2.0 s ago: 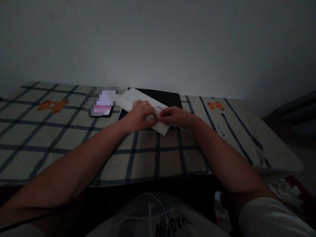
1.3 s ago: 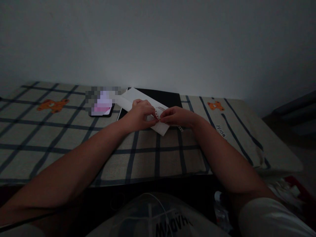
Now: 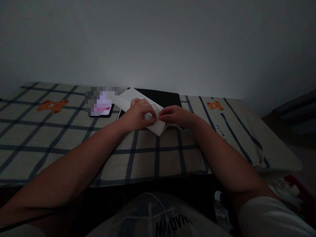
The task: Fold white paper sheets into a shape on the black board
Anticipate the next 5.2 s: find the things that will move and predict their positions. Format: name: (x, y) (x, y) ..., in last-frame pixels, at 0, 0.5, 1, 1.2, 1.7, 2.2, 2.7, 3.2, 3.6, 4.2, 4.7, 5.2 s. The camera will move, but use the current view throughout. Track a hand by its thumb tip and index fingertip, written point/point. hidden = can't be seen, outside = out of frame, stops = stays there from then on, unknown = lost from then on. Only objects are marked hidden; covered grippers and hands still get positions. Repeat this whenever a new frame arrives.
narrow perforated paper strip: (157, 113) (157, 113) (157, 113) (158, 114) (156, 113) (158, 112) (158, 113) (158, 112) (157, 112) (158, 110) (161, 100) (178, 89)
left hand: (155, 120)/(155, 119) (157, 120)/(156, 118) (156, 120)/(156, 119) (156, 120)/(155, 119) (157, 119)/(156, 119) (156, 119)/(155, 119) (156, 120)/(155, 119) (155, 120)/(155, 120) (157, 121)/(156, 120) (156, 119)/(155, 119) (156, 115)/(156, 115) (170, 133)/(177, 131)
right hand: (159, 120)/(158, 120) (160, 119)/(159, 120) (160, 119)/(159, 119) (160, 120)/(158, 120) (159, 120)/(159, 120) (159, 120)/(159, 121) (160, 121)/(159, 121) (160, 121)/(160, 122) (160, 121)/(160, 122) (161, 120)/(160, 121) (164, 108)/(166, 111) (180, 84)/(177, 89)

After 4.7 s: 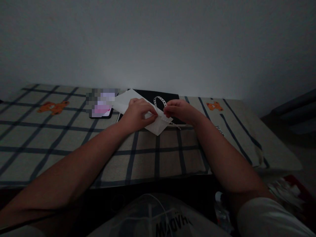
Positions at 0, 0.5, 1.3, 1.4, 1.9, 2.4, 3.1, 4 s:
white paper sheet: (141, 109) (149, 110) (156, 109) (156, 108) (154, 105) stops
narrow perforated paper strip: (161, 101) (177, 91) (178, 86) (177, 86) (170, 92) (161, 103) (149, 103) (148, 102)
left hand: (156, 116)/(155, 116) (170, 134)/(177, 131) (159, 129)/(162, 116) (157, 124)/(160, 120) (156, 114)/(154, 106) (155, 107)/(154, 109) (139, 94)/(140, 94) (136, 94)/(137, 95)
right hand: (164, 109)/(166, 112) (179, 85)/(176, 90) (182, 86)/(176, 87) (182, 86)/(177, 87) (175, 95)/(173, 99) (167, 108)/(166, 111) (159, 113)/(159, 115) (160, 113)/(162, 112)

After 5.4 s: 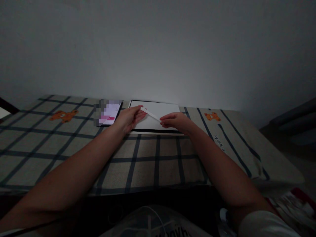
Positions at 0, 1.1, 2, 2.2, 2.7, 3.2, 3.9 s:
narrow perforated paper strip: (151, 115) (149, 114) (149, 116) (150, 118) (156, 123) (158, 124) (154, 119)
left hand: (142, 107)/(142, 107) (139, 106)/(138, 107) (141, 109)/(141, 108) (145, 110)/(143, 110) (157, 116)/(155, 116) (158, 120)/(159, 119) (154, 113)/(153, 113)
right hand: (161, 123)/(160, 120) (160, 125)/(157, 119) (160, 123)/(157, 123) (159, 124)/(157, 124) (157, 121)/(156, 120) (158, 122)/(160, 115) (155, 128)/(156, 119)

